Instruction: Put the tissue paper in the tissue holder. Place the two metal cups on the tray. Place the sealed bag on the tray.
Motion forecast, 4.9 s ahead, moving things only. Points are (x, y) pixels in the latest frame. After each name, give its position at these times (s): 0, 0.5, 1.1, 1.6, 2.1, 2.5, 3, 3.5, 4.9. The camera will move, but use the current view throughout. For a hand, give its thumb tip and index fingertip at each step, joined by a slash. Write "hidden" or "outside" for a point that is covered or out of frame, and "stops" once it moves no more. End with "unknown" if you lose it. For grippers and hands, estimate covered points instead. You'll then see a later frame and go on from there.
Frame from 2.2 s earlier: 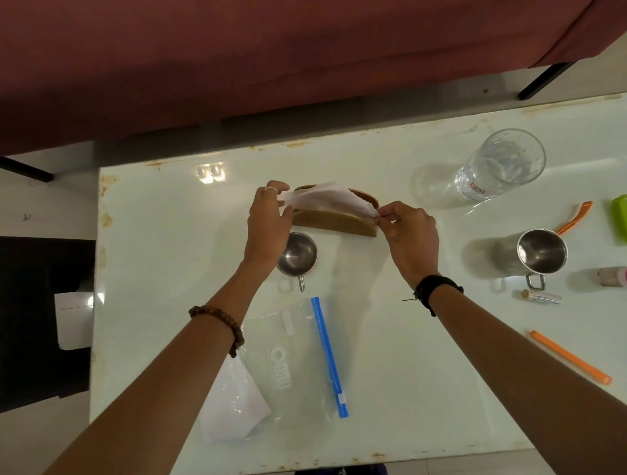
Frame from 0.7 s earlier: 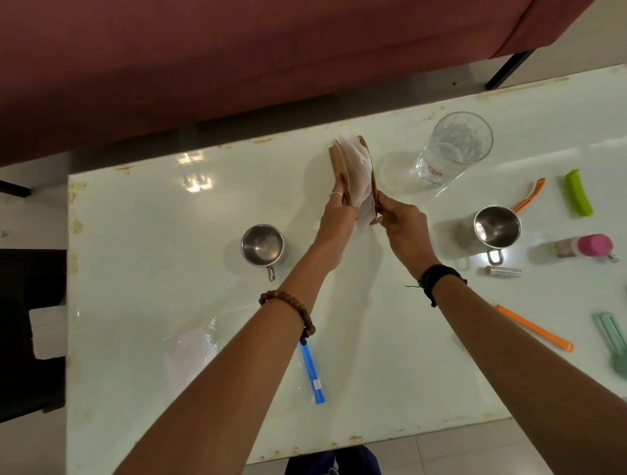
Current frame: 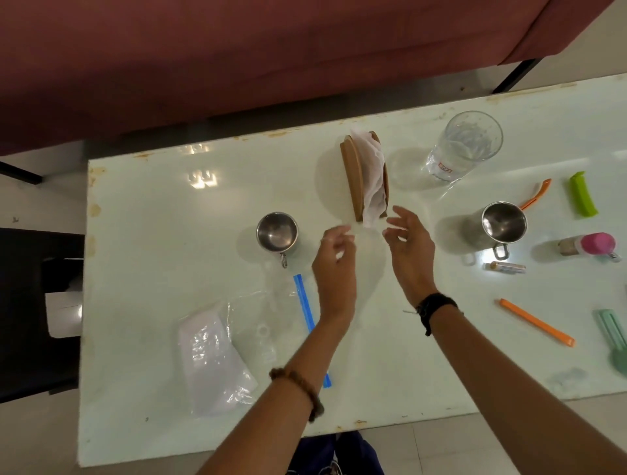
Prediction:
small steel cup: (277, 233) (277, 233) (365, 269) (344, 293) (3, 297) outside outside outside hidden
small steel cup: (501, 223) (501, 223) (501, 224) (447, 235) (118, 241) outside outside outside hidden
left hand: (349, 240)/(349, 225) (284, 242)/(300, 256) (370, 288)/(383, 298) (347, 314)/(365, 324) (11, 319)/(42, 340) outside outside outside (329, 410)/(312, 360)
right hand: (391, 230)/(395, 207) (409, 278)/(407, 269) (488, 234)/(505, 250) (460, 243)/(448, 269) (124, 253)/(143, 286) outside outside outside (356, 356)/(308, 341)

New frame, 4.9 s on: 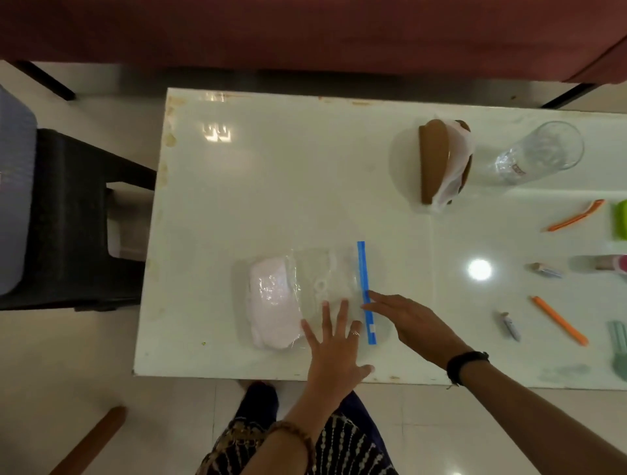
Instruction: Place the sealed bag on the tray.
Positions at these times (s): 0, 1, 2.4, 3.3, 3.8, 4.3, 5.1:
clear zip bag with blue seal: (306, 297) (276, 324) (339, 214) outside outside outside outside
left hand: (372, 362)/(359, 319) (308, 303)/(317, 303) (263, 179)/(296, 180) outside outside outside (92, 177)/(88, 152)
right hand: (405, 321)/(362, 301) (315, 305)/(320, 297) (357, 256)/(363, 225) outside outside outside (142, 179)/(134, 154)

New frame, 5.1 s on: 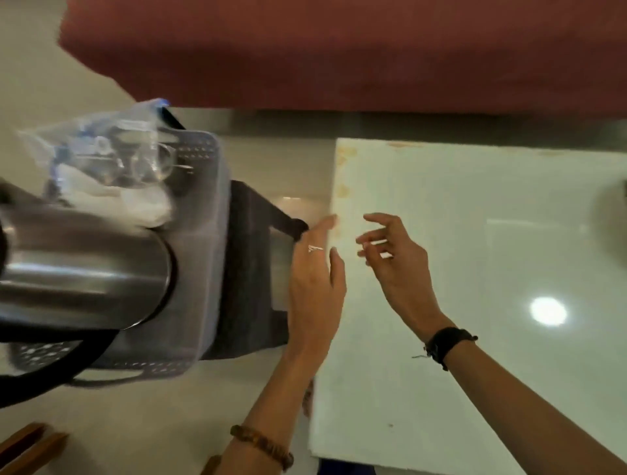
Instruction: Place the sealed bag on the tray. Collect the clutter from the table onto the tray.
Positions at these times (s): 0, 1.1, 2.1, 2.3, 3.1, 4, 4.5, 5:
curved orange bag clip: outside outside (624, 281) (434, 266) (175, 294) hidden hidden hidden
straight orange bag clip: outside outside outside (476, 305) (176, 305) hidden hidden hidden
left hand: (336, 245)/(332, 218) outside outside (461, 316)/(462, 309) (152, 319)/(148, 313) outside outside outside
right hand: (367, 244)/(364, 217) outside outside (496, 298)/(497, 293) (154, 282)/(169, 259) outside outside outside

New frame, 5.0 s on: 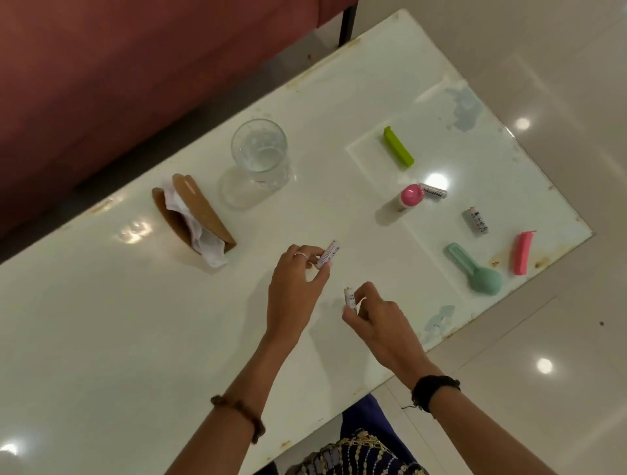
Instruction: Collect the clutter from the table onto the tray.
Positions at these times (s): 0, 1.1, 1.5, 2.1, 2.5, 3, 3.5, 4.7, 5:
small white tube: (327, 255) outside outside outside stops
small white tube: (350, 299) outside outside outside hidden hidden hidden hidden hidden
small bottle with pink cap: (409, 197) (409, 197) (409, 197) (409, 197) (409, 197) (409, 197) (404, 205) outside outside
mint green plastic scoop: (476, 271) (476, 271) (476, 271) (476, 271) (476, 271) (476, 271) (452, 260) outside outside
left hand: (328, 261)/(326, 254) outside outside outside (264, 321)/(266, 322) (403, 243)/(387, 210) (418, 213)/(408, 198) outside outside
right hand: (341, 304)/(353, 307) outside outside outside (288, 314)/(292, 315) (467, 264)/(476, 256) (466, 259)/(473, 258) outside outside

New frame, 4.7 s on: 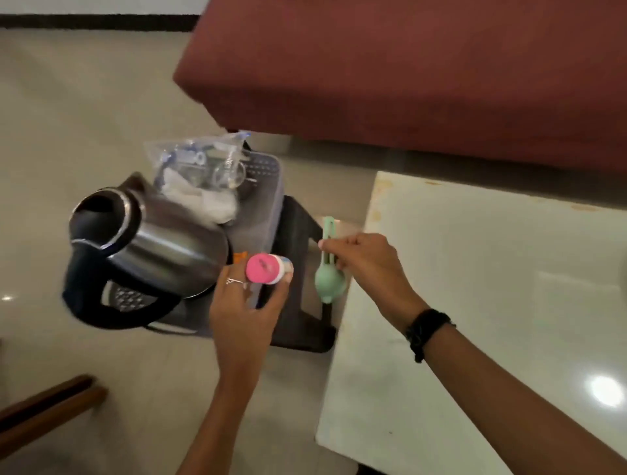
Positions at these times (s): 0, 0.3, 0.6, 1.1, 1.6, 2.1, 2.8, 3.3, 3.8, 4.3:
small white tube: outside outside outside outside outside outside outside outside (550, 297) (222, 264)
small white tube: outside outside outside outside outside outside outside outside (533, 301) (250, 240)
small bottle with pink cap: (268, 268) (234, 259) (242, 253) (242, 259) stops
mint green plastic scoop: (328, 266) (251, 223) (253, 210) (253, 228) stops
left hand: (288, 274)/(261, 265) (241, 263)/(228, 253) (248, 257)/(238, 250) (242, 265)/(226, 255) (500, 337)/(501, 332) outside outside outside (522, 307)/(540, 299) (229, 257)/(226, 266)
right hand: (319, 239)/(329, 262) (239, 200)/(247, 218) (240, 193)/(249, 202) (253, 201)/(259, 210) (535, 326)/(537, 333) outside outside outside (536, 299)/(538, 309) (241, 244)/(250, 255)

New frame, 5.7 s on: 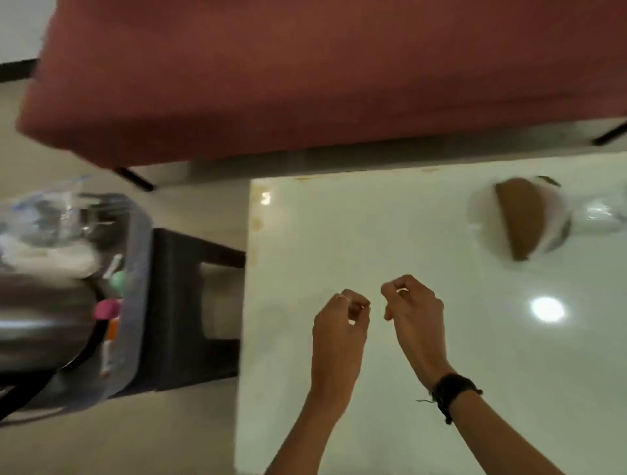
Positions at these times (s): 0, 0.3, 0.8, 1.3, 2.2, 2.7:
lime green bag clip: outside outside outside outside (480, 322) (70, 342)
pink bag clip: outside outside outside outside (501, 316) (118, 294)
left hand: (366, 305)/(374, 305) (596, 314)/(614, 320) outside outside (489, 289)/(491, 280) (55, 320)/(54, 301)
right hand: (383, 285)/(380, 295) outside outside outside (515, 305)/(507, 315) (105, 281)/(106, 306)

